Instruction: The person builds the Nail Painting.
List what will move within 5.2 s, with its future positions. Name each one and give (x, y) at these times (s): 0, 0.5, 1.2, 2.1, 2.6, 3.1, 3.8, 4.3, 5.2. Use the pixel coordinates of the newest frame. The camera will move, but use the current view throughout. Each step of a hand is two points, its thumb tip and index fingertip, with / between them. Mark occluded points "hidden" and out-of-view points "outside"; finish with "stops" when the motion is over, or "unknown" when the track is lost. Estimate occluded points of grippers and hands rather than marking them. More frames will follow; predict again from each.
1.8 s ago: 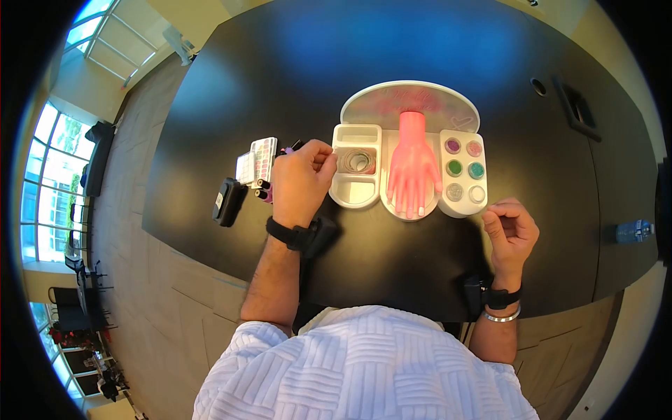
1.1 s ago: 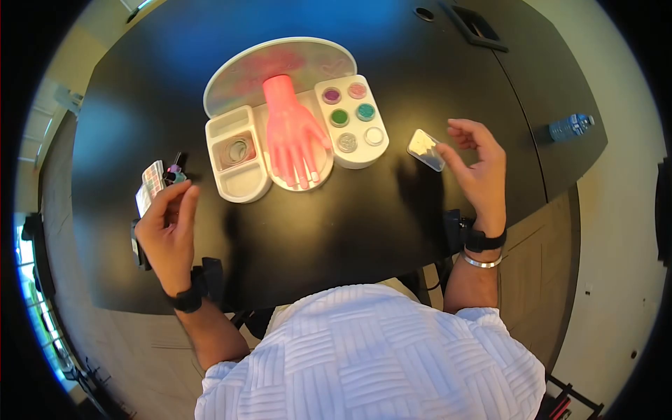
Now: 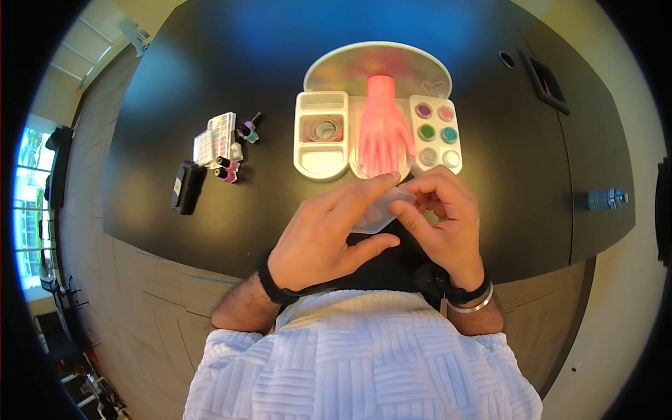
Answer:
clear plastic lid: (380, 210) (382, 189) (419, 166) (320, 128) (318, 130) (315, 129) (302, 132) stops
colorful nail sticker sheet: (223, 136) (223, 136) (223, 136) (223, 136) (223, 136) (223, 136) (207, 138) (197, 140) (214, 107)
left hand: (390, 239)/(398, 175) (378, 220)/(387, 150) (345, 179)/(335, 131) (297, 145)/(310, 110) (294, 146)/(307, 122) (291, 146)/(304, 125) (185, 146)/(191, 124) (182, 166)/(185, 145) (193, 129)/(192, 116)
right hand: (387, 212)/(402, 177) (394, 187)/(406, 185) (441, 164)/(447, 170) (445, 169)/(446, 167) (443, 171)/(446, 174) (440, 173)/(443, 178) (440, 176)/(441, 177) (443, 173)/(445, 178) (303, 277)/(338, 249)

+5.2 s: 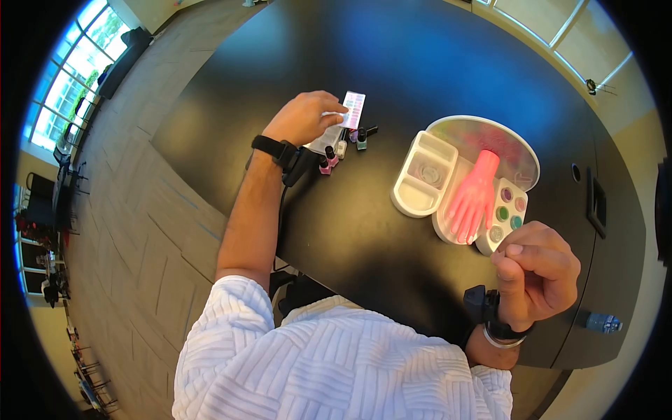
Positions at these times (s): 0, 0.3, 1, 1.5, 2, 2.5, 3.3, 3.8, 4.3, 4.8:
clear box of false nails: (326, 139) (331, 125) (335, 121) (332, 120) (405, 98) (444, 134) (448, 141) stops
colorful nail sticker sheet: (352, 109) (411, 120) stops
packet of white adhesive tabs: (308, 134) (308, 134) (308, 134) (308, 134) (308, 134) (308, 134) (304, 131) (302, 129) (308, 111) (458, 132)
left hand: (339, 117)/(341, 106) (340, 128)/(331, 105) (339, 130)/(337, 103) (335, 120)/(335, 91) (390, 84)/(393, 70) (438, 121)/(442, 111) (384, 83)/(383, 67) (311, 126)/(298, 104) (298, 98)/(299, 84) (417, 110)/(421, 94)
right hand: (490, 257)/(514, 246) (493, 262)/(523, 251) (520, 292)/(547, 281) (523, 303)/(551, 293) (560, 315)/(581, 298) (591, 316)/(604, 293) (586, 321)/(602, 297) (585, 323)/(600, 296) (579, 329)/(595, 303) (580, 318)/(599, 298)

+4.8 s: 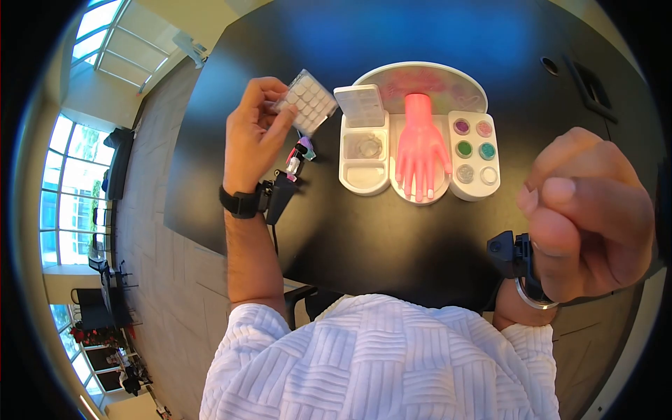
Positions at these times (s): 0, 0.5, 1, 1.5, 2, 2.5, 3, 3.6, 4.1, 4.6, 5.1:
colorful nail sticker sheet: (305, 111) (305, 111) (305, 111) (305, 111) (305, 111) (305, 111) (313, 114) (342, 82) (371, 101) (368, 104) (362, 102)
packet of white adhesive tabs: (307, 102) (383, 116) (358, 103) (362, 98) (369, 102) (369, 102) (369, 102) (369, 102) hidden hidden hidden
left hand: (291, 103)/(287, 88) (352, 124)/(370, 90) (352, 103)/(344, 93) (359, 113)/(356, 105) (337, 107)/(339, 100) (295, 102)/(290, 90) (300, 109)/(295, 90) (284, 72)/(284, 58) (331, 80)/(335, 73) (342, 96)/(345, 88) (293, 129)/(286, 117)
right hand: (531, 233)/(558, 180) (414, 150)/(406, 116) (475, 119)/(484, 102) (463, 131)/(472, 113) (464, 134)/(473, 117) (472, 137)/(484, 124) (473, 138)/(487, 123) (460, 144)/(477, 128) (470, 144)/(489, 128) (480, 139)/(500, 126) (462, 152)/(479, 136)

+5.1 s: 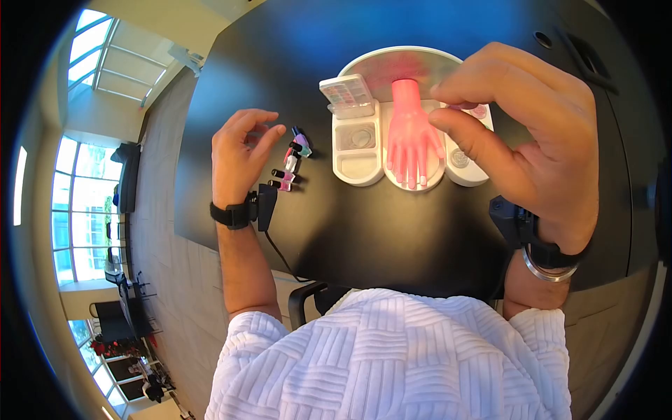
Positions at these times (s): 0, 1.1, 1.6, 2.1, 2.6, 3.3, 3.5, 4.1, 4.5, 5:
pair of pink nail polish bottles: (282, 181) (268, 186) (286, 174) (334, 154) (338, 159) stops
left hand: (279, 123)/(271, 112) (281, 177)/(276, 167) (303, 159)/(298, 150) (351, 153)/(349, 136) (353, 164)/(350, 147) (362, 165)/(346, 149) (362, 161)/(348, 146) (353, 165)/(347, 145) (355, 164)/(353, 149) (300, 148)/(291, 133)
right hand: (433, 116)/(447, 95) (411, 133)/(415, 111) (402, 144)/(403, 124) (406, 135)/(410, 114) unknown

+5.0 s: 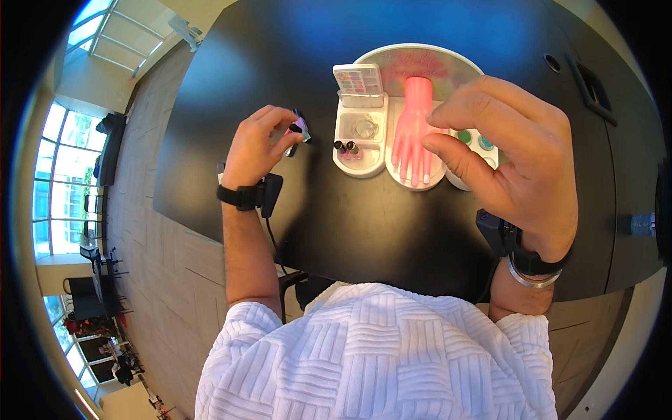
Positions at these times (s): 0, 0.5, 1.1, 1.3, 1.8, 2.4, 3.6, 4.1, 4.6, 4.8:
purple nail polish bottle: (300, 121) (300, 121) (298, 104) (304, 102) (366, 152) (362, 150) stops
teal nail polish bottle: (301, 133) (301, 133) (301, 133) (301, 133) (301, 133) (301, 133) (300, 135) (307, 129) (365, 156) (370, 155)
left hand: (301, 133)/(294, 117) (299, 94)/(293, 108) (300, 94)/(292, 95) (306, 96)/(296, 89) (358, 153)/(370, 138) (351, 151)/(370, 142) (293, 133)/(291, 121) (299, 125)/(299, 116) (364, 155)/(374, 147) (365, 152)/(373, 143)

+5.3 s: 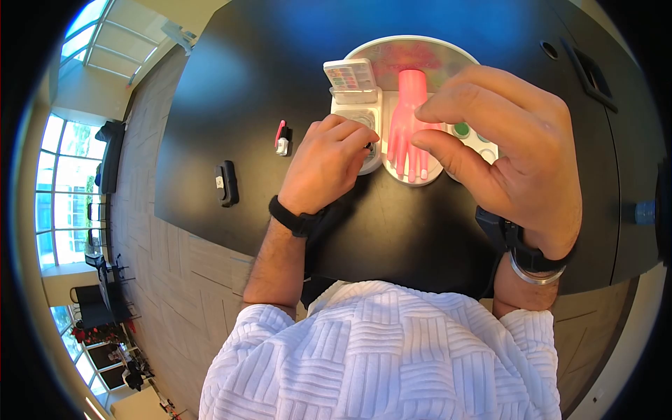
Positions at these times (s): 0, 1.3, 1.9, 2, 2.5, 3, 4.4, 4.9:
white nail polish bottle: (282, 144) (317, 154) (348, 158) stops
pink tweezers: (279, 131) (279, 131) (279, 131) (279, 131) (279, 131) (279, 118) (321, 95) (328, 91)
left hand: (362, 150)/(372, 137) (318, 148)/(309, 131) (355, 160)/(346, 147) (357, 160)/(346, 148) (329, 140)/(312, 138) (282, 116)/(271, 114) (318, 94)/(321, 83) (313, 96)/(313, 87)

